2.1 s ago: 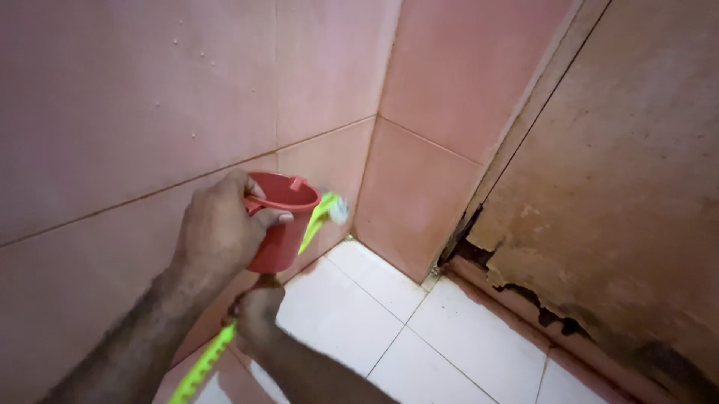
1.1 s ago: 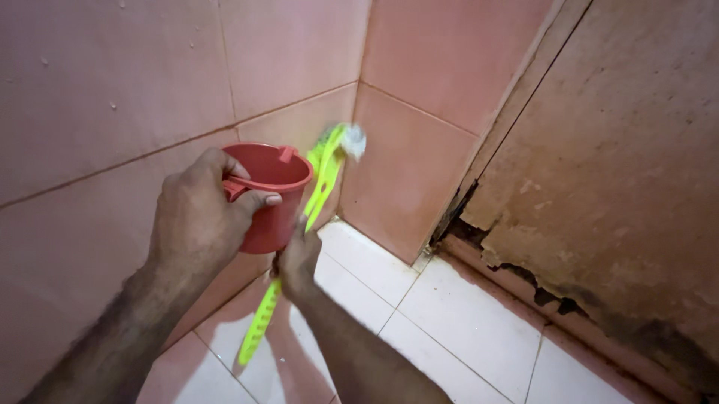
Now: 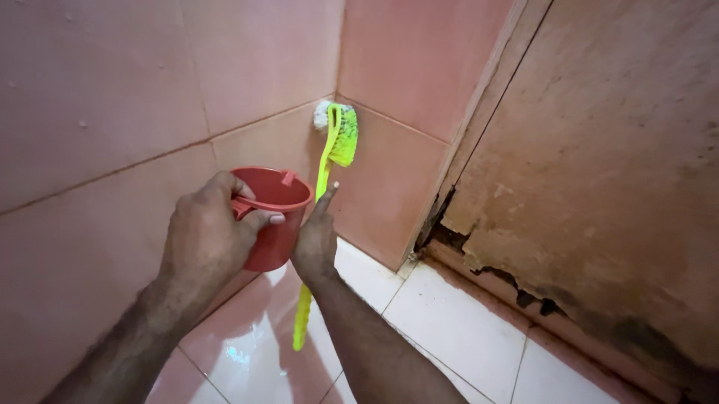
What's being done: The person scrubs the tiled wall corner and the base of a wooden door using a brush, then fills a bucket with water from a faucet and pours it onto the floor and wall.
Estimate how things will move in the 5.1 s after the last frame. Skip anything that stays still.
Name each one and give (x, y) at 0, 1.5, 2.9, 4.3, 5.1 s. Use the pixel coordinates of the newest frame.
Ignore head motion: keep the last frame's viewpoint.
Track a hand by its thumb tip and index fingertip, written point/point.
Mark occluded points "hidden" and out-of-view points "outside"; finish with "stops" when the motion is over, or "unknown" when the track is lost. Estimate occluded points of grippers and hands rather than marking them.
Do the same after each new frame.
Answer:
red plastic mug: (271, 215) (261, 207) (46, 82) (84, 121) (120, 133)
neon green scrub brush: (318, 213) (291, 262) (207, 183) (220, 191) (225, 174)
left hand: (275, 216)/(245, 199) (264, 211)/(233, 194) (42, 48)/outside (82, 96)/(12, 64) (123, 120)/(59, 96)
right hand: (293, 224)/(340, 192) (287, 240)/(290, 228) (227, 144)/(205, 195) (223, 151)/(205, 191) (236, 125)/(223, 172)

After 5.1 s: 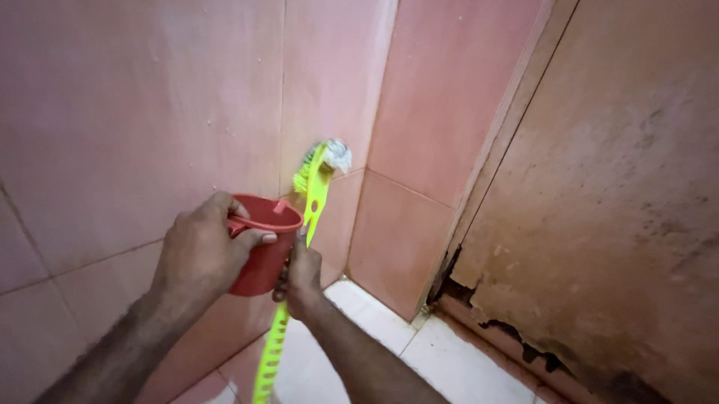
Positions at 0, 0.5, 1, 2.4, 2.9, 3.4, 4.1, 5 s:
red plastic mug: (264, 242) (271, 252) (283, 266) (273, 252) (250, 235) (278, 274) (353, 158) (379, 165)
neon green scrub brush: (295, 264) (304, 302) (319, 320) (300, 287) (302, 274) (315, 308) (324, 289) (318, 286)
left hand: (268, 236)/(236, 222) (277, 247)/(249, 231) (287, 264)/(262, 248) (274, 246)/(247, 228) (258, 222)/(225, 206) (283, 251)/(256, 240) (335, 122)/(315, 146) (360, 136)/(342, 156)
right hand: (307, 229)/(293, 262) (322, 256)/(299, 284) (337, 277)/(319, 301) (310, 258)/(299, 289) (303, 237)/(296, 271) (322, 269)/(307, 290) (338, 261)/(322, 282) (327, 272)/(309, 292)

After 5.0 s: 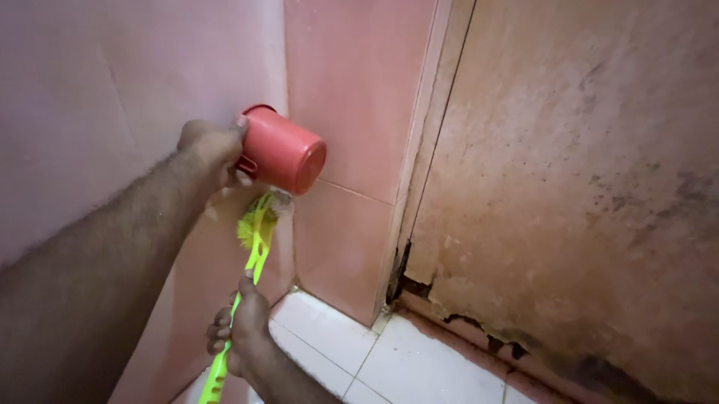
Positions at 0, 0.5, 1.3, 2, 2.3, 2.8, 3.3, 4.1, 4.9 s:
red plastic mug: (281, 150) (270, 152) (154, 247) (186, 279) (193, 291) (203, 299) (209, 303) (180, 303) (177, 305)
neon green scrub brush: (244, 292) (246, 286) (260, 286) (257, 288) (261, 312) (260, 323) (258, 333) (247, 350) (242, 356)
left hand: (248, 121)/(235, 148) (245, 126)/(228, 142) (158, 242)/(129, 235) (184, 273)/(158, 262) (192, 285)/(167, 269) (203, 297)/(180, 287) (208, 301)/(188, 293) (185, 312)/(154, 297) (183, 316)/(151, 299)
right hand: (252, 274)/(235, 299) (259, 252)/(240, 279) (270, 226)/(255, 258) (268, 247)/(258, 279) (276, 267)/(259, 285) (275, 281)/(264, 305) (272, 294)/(260, 318) (268, 300)/(246, 326) (265, 306)/(246, 334)

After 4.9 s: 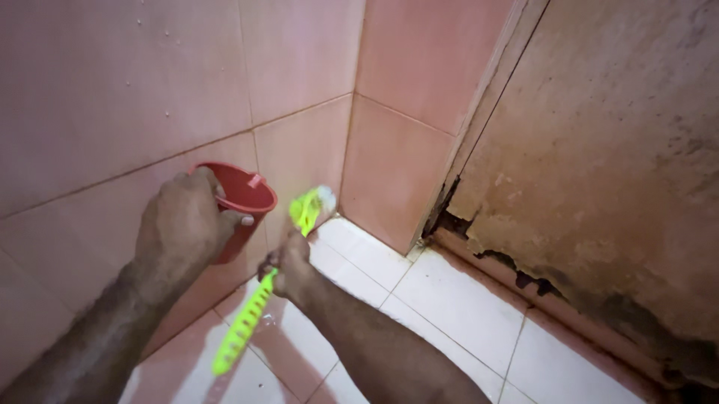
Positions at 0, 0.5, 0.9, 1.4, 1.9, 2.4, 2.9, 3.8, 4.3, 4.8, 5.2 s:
red plastic mug: (238, 206) (239, 208) (242, 213) (249, 218) (245, 222) (262, 222) (268, 149) hidden hidden hidden hidden
neon green scrub brush: (275, 269) (270, 253) (279, 248) (288, 278) (299, 275) (290, 248) (319, 209) hidden hidden hidden hidden
left hand: (244, 218)/(212, 196) (239, 216)/(214, 196) (243, 222)/(216, 201) (249, 225)/(224, 207) (249, 231)/(221, 209) (262, 228)/(240, 212) (293, 177)/(261, 168) unknown
right hand: (300, 227)/(281, 250) (289, 213)/(272, 241) (293, 211)/(278, 237) (300, 228)/(286, 255) (309, 230)/(299, 251) (296, 202)/(290, 216) (304, 154)/(309, 175) unknown

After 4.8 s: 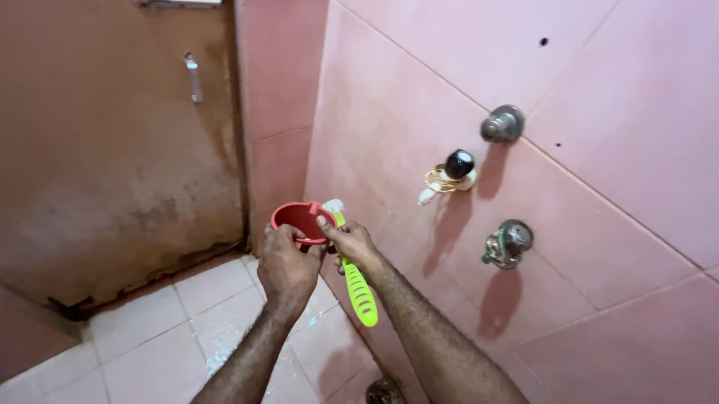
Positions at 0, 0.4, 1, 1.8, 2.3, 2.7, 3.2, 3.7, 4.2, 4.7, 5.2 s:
red plastic mug: (302, 224) (276, 229) outside outside outside outside outside outside outside outside outside
neon green scrub brush: (349, 265) (327, 261) (121, 354) outside outside outside outside outside outside outside outside
left hand: (321, 242)/(299, 238) (292, 249)/(270, 243) outside outside outside outside outside outside outside outside outside
right hand: (320, 219)/(332, 237) (292, 235)/(307, 232) (103, 338)/(99, 352) outside outside outside outside outside outside outside outside/(34, 373)

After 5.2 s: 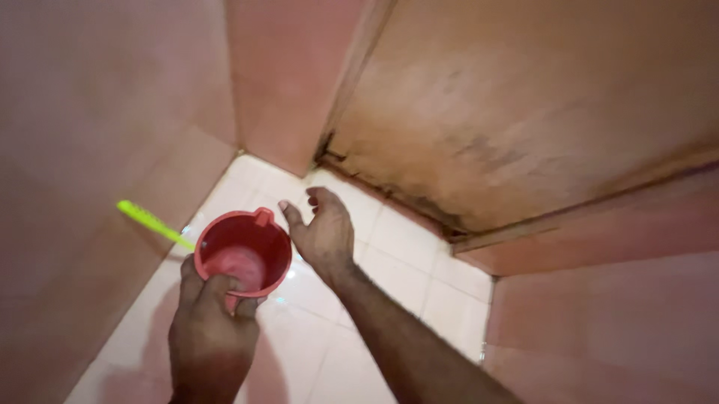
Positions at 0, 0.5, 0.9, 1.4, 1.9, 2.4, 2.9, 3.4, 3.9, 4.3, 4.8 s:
red plastic mug: (243, 255) (424, 269) outside outside outside outside outside outside outside outside outside
left hand: (253, 295)/(237, 283) (436, 333)/(412, 309) outside outside outside outside outside outside outside outside outside
right hand: (284, 206)/(310, 194) (467, 224)/(496, 216) outside outside outside outside outside outside outside outside outside

